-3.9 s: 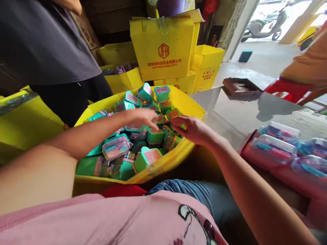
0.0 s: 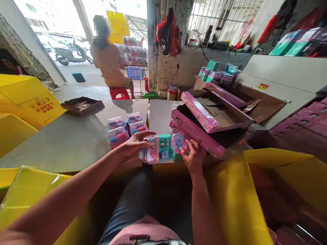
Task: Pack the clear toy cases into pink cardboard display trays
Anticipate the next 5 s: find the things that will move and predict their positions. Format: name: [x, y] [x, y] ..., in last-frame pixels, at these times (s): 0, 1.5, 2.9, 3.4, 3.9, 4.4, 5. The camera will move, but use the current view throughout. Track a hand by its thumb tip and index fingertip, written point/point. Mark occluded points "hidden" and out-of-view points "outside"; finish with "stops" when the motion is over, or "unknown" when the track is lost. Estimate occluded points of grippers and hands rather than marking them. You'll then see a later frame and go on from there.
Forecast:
clear toy case with green base: [156, 148] [119, 149] [115, 147] [115, 147] [115, 147] [121, 152] [117, 150]
clear toy case with green base: [178, 145] [172, 146] [160, 138] [146, 138] [136, 142] [146, 140] [135, 140]
left hand: [150, 144]/[157, 134] [115, 161]/[118, 159] unknown
right hand: [180, 148]/[184, 139] [126, 156]/[128, 146] [161, 139]/[163, 125] [147, 142]/[152, 128] [134, 153]/[130, 138] [138, 155]/[135, 157] [133, 141]/[134, 134]

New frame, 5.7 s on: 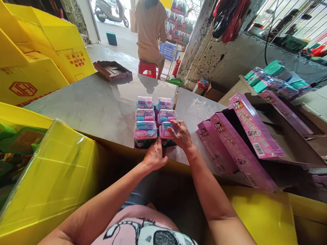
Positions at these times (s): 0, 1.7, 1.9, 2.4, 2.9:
left hand: [166, 156]/[162, 137] [144, 139]/[137, 125] [141, 136]/[137, 125] [132, 116]/[145, 115] unknown
right hand: [168, 128]/[170, 121] [154, 145]/[152, 137] [142, 165]/[141, 156] unknown

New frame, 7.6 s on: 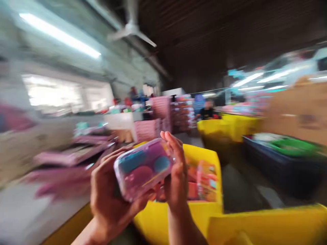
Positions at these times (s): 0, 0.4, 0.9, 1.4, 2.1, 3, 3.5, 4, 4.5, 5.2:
clear toy case with green base: [144, 169] outside outside outside outside outside outside outside outside outside
right hand: [176, 167]/[169, 138] [9, 218]/[13, 202] [8, 224]/[11, 227] outside outside outside outside outside [6, 237]/[5, 243] outside

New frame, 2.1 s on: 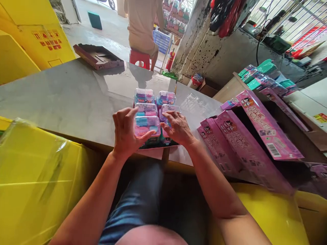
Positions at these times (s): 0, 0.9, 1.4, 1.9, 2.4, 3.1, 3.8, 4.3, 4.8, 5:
pink cardboard display tray with toy cases: [156, 136] [156, 136] [156, 136] [156, 136] [158, 137] [149, 97] [142, 80] stops
clear toy case with green base: [147, 129] [150, 132] [158, 134] [158, 134] [149, 133] [139, 91] [134, 71] stops
clear toy case with green base: [169, 131] [175, 132] [179, 132] [179, 132] [177, 132] [159, 97] [151, 75] stops
left hand: [155, 132]/[142, 111] [163, 134]/[165, 126] [153, 98]/[148, 84] [160, 102]/[156, 95] [132, 139]/[123, 129] [144, 106]/[125, 91] [136, 87]/[123, 82] unknown
right hand: [161, 124]/[161, 113] [164, 129]/[163, 118] [186, 99]/[187, 88] [160, 101]/[163, 96] [187, 139]/[181, 132] [156, 109]/[167, 106] [154, 101]/[157, 97] [147, 114]/[152, 106] [276, 143]/[300, 133] [267, 138]/[292, 133]

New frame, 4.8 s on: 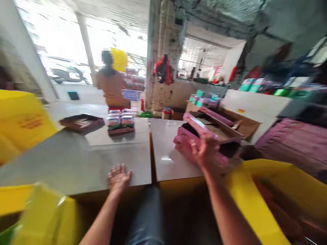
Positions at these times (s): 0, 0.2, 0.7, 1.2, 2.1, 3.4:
empty pink cardboard display tray: [211, 128] [206, 127] [180, 105] [141, 168] [128, 168] [134, 161]
left hand: [127, 172]/[121, 167] [131, 174]/[124, 170] [139, 146]/[140, 138] unknown
right hand: [196, 137]/[204, 128] [200, 136]/[208, 128] [172, 144]/[174, 135] [151, 159]/[154, 154] [153, 168]/[154, 162] [143, 148]/[145, 146]

